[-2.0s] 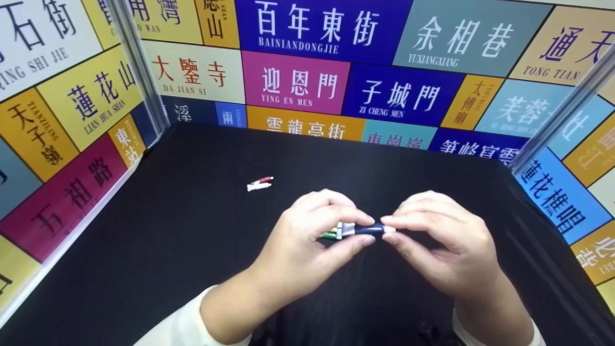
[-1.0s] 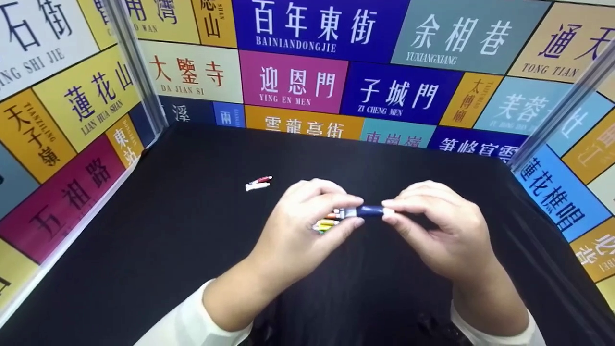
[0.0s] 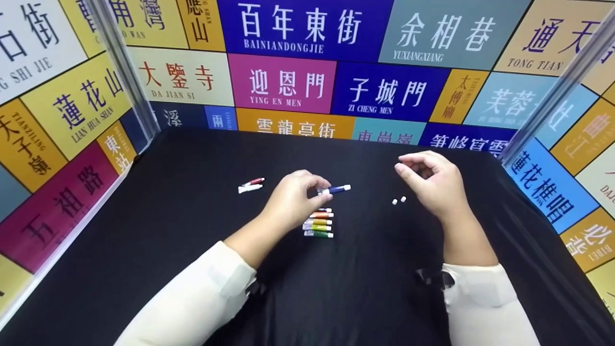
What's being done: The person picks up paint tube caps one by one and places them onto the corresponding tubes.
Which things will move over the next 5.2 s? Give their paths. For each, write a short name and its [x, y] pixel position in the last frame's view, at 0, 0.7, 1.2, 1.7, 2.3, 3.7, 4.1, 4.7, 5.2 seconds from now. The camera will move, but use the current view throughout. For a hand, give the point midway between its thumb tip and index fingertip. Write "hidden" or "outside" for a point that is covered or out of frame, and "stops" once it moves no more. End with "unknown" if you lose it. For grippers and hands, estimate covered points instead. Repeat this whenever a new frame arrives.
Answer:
dark blue paint tube: [333, 190] [323, 192] [322, 201] stops
small white cap: [347, 187] [332, 192] [331, 202] stops
small white cap: [403, 199] [403, 199] [403, 199] [404, 199] [405, 181] [376, 177] [373, 188] [370, 198] [367, 202]
left hand: [335, 188] [323, 191] [321, 198] [321, 196] [303, 189] [259, 189] [255, 185] [254, 187] [252, 190]
right hand: [404, 160] [409, 186] [408, 195] [408, 194] [410, 176] [382, 174] [378, 185] [373, 196] [370, 199]

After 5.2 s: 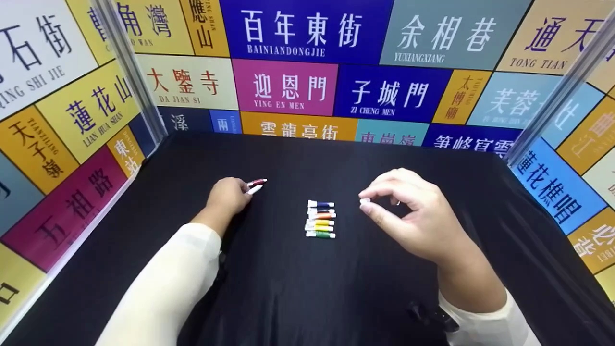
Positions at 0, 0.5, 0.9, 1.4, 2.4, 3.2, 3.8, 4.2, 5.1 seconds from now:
white paint tube: [254, 189] [256, 187] [263, 182] [280, 180] [296, 175] [312, 194] [316, 204] [318, 210] [328, 216]
small white cap: [364, 201] [364, 204] [368, 212] [374, 219] [375, 218] [383, 214] [385, 204] [385, 202] [364, 210]
left hand: [255, 191] [256, 189] [265, 184] [283, 183] [303, 178] [322, 196] [325, 203] [325, 208] [335, 214]
right hand: [368, 198] [368, 201] [371, 210] [379, 214] [382, 217] [390, 212] [394, 203] [392, 200] [371, 208]

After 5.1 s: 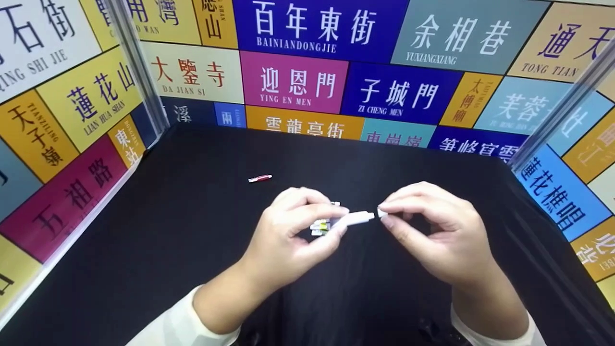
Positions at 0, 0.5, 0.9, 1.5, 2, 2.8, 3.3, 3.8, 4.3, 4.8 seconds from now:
white paint tube: [356, 218] [357, 220] [358, 223] [357, 229] [354, 219] [355, 224] [357, 218] [356, 217] [351, 197] [346, 183]
small white cap: [382, 212] [376, 216] [375, 219] [373, 224] [370, 214] [371, 219] [372, 212] [372, 212] [364, 192] [357, 180]
left hand: [352, 215] [354, 217] [357, 220] [357, 226] [353, 218] [356, 221] [355, 217] [357, 218] [349, 196] [346, 181]
right hand: [390, 210] [382, 215] [380, 215] [380, 221] [381, 209] [376, 215] [376, 211] [376, 209] [386, 188] [408, 162]

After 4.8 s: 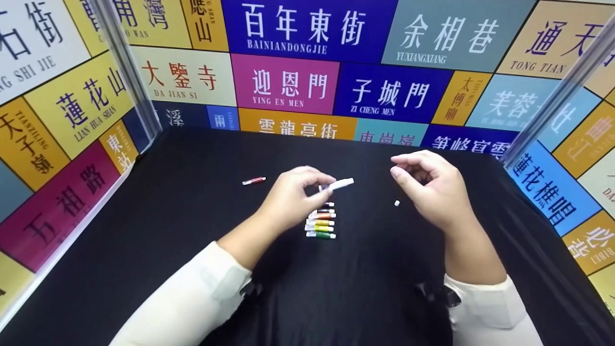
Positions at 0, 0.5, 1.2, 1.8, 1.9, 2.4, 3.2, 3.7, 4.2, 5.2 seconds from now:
white paint tube: [339, 184] [327, 187] [322, 193] stops
red paint tube: [255, 181] [255, 181] [255, 181] [255, 181] [255, 181] [255, 181] [263, 178] [259, 180] [255, 175] [286, 151]
small white cap: [350, 181] [336, 185] [329, 194] stops
small white cap: [397, 203] [397, 203] [397, 203] [397, 203] [398, 202] [402, 198] [403, 197] [402, 197] [403, 189] [394, 173]
left hand: [338, 182] [327, 185] [321, 191] [322, 193] [322, 193] [312, 184] [270, 173] [264, 179] [260, 174] [293, 150]
right hand: [399, 161] [404, 164] [399, 189] [401, 198] [401, 198] [405, 195] [407, 193] [406, 192] [405, 184] [396, 169]

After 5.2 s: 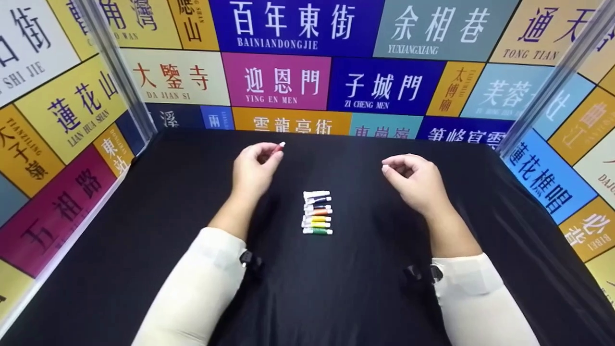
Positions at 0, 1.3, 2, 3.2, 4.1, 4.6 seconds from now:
red paint tube: [278, 148] [315, 164] [330, 182] [354, 222] stops
small white cap: [385, 166] [387, 170] [400, 188] [399, 221] [375, 220] [373, 218]
left hand: [287, 147] [327, 160] [343, 179] [367, 218] stops
right hand: [389, 162] [391, 166] [402, 182] [405, 221] [378, 218] [377, 215]

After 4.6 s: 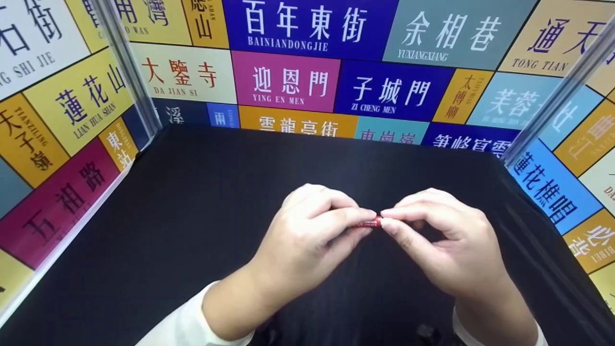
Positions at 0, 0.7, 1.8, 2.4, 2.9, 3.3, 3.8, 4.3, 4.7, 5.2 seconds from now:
red paint tube: [370, 223] [369, 222] [367, 219] [364, 215] [366, 216] [362, 212] [363, 216] [369, 198] [357, 181] [339, 181]
small white cap: [384, 221] [387, 219] [387, 217] [383, 213] [384, 213] [381, 209] [381, 215] [390, 196] [375, 178] [351, 181]
left hand: [380, 218] [380, 219] [379, 215] [377, 212] [379, 213] [376, 211] [377, 214] [369, 197] [358, 180] [340, 178]
right hand: [389, 218] [390, 216] [394, 207] [385, 211] [386, 207] [390, 208] [385, 210] [392, 191] [401, 182] [395, 173]

